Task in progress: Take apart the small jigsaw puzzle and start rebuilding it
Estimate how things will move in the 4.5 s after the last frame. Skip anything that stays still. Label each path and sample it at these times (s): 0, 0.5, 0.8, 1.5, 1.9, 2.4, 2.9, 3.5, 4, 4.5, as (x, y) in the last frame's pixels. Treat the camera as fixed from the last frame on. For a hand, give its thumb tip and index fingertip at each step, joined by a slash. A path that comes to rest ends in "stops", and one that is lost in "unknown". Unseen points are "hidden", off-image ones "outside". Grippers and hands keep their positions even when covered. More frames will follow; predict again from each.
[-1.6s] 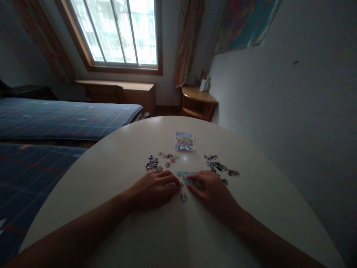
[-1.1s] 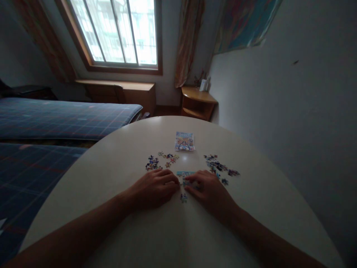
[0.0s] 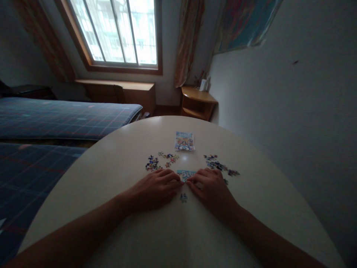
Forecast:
small blue jigsaw piece: hidden hidden hidden (198, 189) (198, 190) (194, 184) (191, 183) (193, 182) stops
left hand: (175, 192)/(184, 186) (176, 191)/(182, 188) (175, 191)/(181, 188) (175, 198)/(187, 180) stops
right hand: (188, 181)/(187, 183) (189, 176)/(189, 179) (188, 179)/(188, 181) (198, 193)/(198, 188) (199, 194)/(197, 189) (194, 187)/(193, 183) (192, 187)/(190, 182) (197, 183)/(193, 179) (211, 167)/(210, 162) (204, 169)/(201, 166)

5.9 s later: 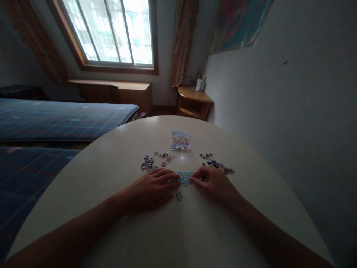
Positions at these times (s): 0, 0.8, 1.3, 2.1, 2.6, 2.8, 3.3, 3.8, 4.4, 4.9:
right hand: (191, 179)/(192, 181) (191, 178)/(193, 181) (192, 183)/(191, 183) (196, 185)/(191, 186) (202, 166)/(203, 157) (206, 165)/(202, 155) (212, 162)/(209, 159) (213, 173)/(214, 172) (211, 180)/(212, 178) (216, 179)/(216, 179)

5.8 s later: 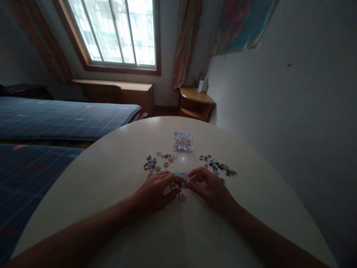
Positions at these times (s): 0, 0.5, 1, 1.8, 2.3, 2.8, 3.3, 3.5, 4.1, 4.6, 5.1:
small blue patterned jigsaw piece: (186, 182) (181, 184) (173, 176) (175, 178) (175, 178) (176, 178) (176, 178) hidden hidden hidden hidden
small brownish jigsaw piece: (172, 185) (172, 185) (172, 185) (172, 185) (172, 185) (172, 185) (172, 185) (173, 189) (175, 189) (176, 189) (175, 196)
left hand: (179, 189)/(184, 184) (176, 184)/(181, 186) (170, 176)/(173, 174) (174, 180)/(175, 177) (171, 183)/(175, 180) (168, 190)/(168, 186) (168, 190)/(170, 188) (169, 188)/(171, 188) (172, 179)/(170, 182) (173, 192)/(173, 189) (171, 201)/(174, 201)
right hand: (186, 183)/(188, 178) (185, 185)/(184, 175) (188, 187)/(182, 182) (188, 188)/(182, 184) (184, 194)/(178, 180) (186, 195)/(179, 179) (186, 195)/(179, 180) (187, 194)/(180, 179) (187, 195)/(179, 180) (186, 195)/(180, 182) (185, 203)/(183, 198)

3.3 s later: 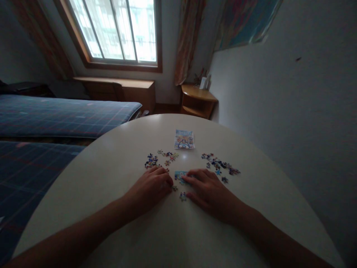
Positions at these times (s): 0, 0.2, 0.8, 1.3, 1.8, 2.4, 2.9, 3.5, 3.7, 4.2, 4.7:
small blue and white jigsaw piece: (183, 196) (183, 196) (183, 196) (183, 196) (184, 197) (184, 192) (178, 179) stops
small brownish jigsaw piece: (175, 188) (175, 188) (177, 188) (178, 188) (177, 195) stops
left hand: (170, 188)/(172, 187) (171, 187)/(172, 186) (174, 178)/(172, 181) (174, 191)/(175, 188) (172, 200)/(176, 200) (183, 199)/(184, 197) (173, 179)/(176, 178) (174, 183)/(178, 181) (174, 182)/(178, 181) (175, 183)/(176, 182) (176, 183)/(179, 185)
right hand: (188, 194)/(181, 178) (189, 193)/(181, 178) (189, 194)/(181, 179) (188, 194)/(182, 180) (187, 202)/(185, 197) (186, 199)/(187, 197) (191, 190)/(185, 180) (189, 193)/(182, 185) stops

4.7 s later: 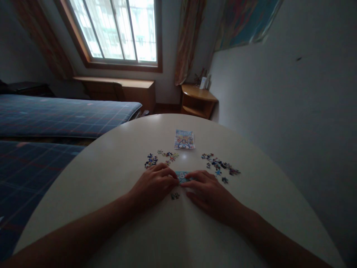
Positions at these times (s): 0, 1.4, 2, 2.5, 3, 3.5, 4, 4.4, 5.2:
small brownish jigsaw piece: (175, 196) (178, 189) (178, 187) (179, 187) hidden hidden hidden hidden (176, 187)
left hand: (176, 183)/(179, 185) (175, 190)/(175, 189) (177, 188)/(176, 189) (178, 191)/(184, 178) (176, 187)/(181, 175) (176, 187)/(181, 176) (177, 186)/(182, 176) (177, 184)/(180, 174) (160, 161)/(163, 154)
right hand: (190, 194)/(181, 187) (189, 196)/(180, 186) (189, 196)/(178, 185) (197, 185)/(190, 173) (196, 184)/(190, 175) (196, 183)/(190, 177) stops

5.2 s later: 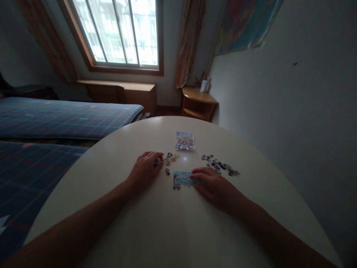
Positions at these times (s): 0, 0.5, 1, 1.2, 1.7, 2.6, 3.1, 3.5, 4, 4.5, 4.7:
small multicolored jigsaw piece: (163, 158) (164, 161) (169, 164) (174, 174) (185, 184) (201, 178) (198, 182) stops
left hand: (161, 162)/(164, 155) (166, 166)/(169, 159) (168, 167)/(169, 160) (175, 174)/(175, 164) (185, 183)/(182, 172) (186, 207)/(196, 188) (182, 202)/(192, 189) stops
right hand: (196, 184)/(190, 179) (197, 184)/(189, 178) (196, 185)/(190, 178) (194, 183)/(188, 177) (188, 188)/(183, 187) (203, 182)/(203, 178) (200, 188)/(199, 183) (199, 187)/(198, 183) (199, 188)/(197, 180) (200, 182)/(196, 184) (199, 183)/(196, 184)

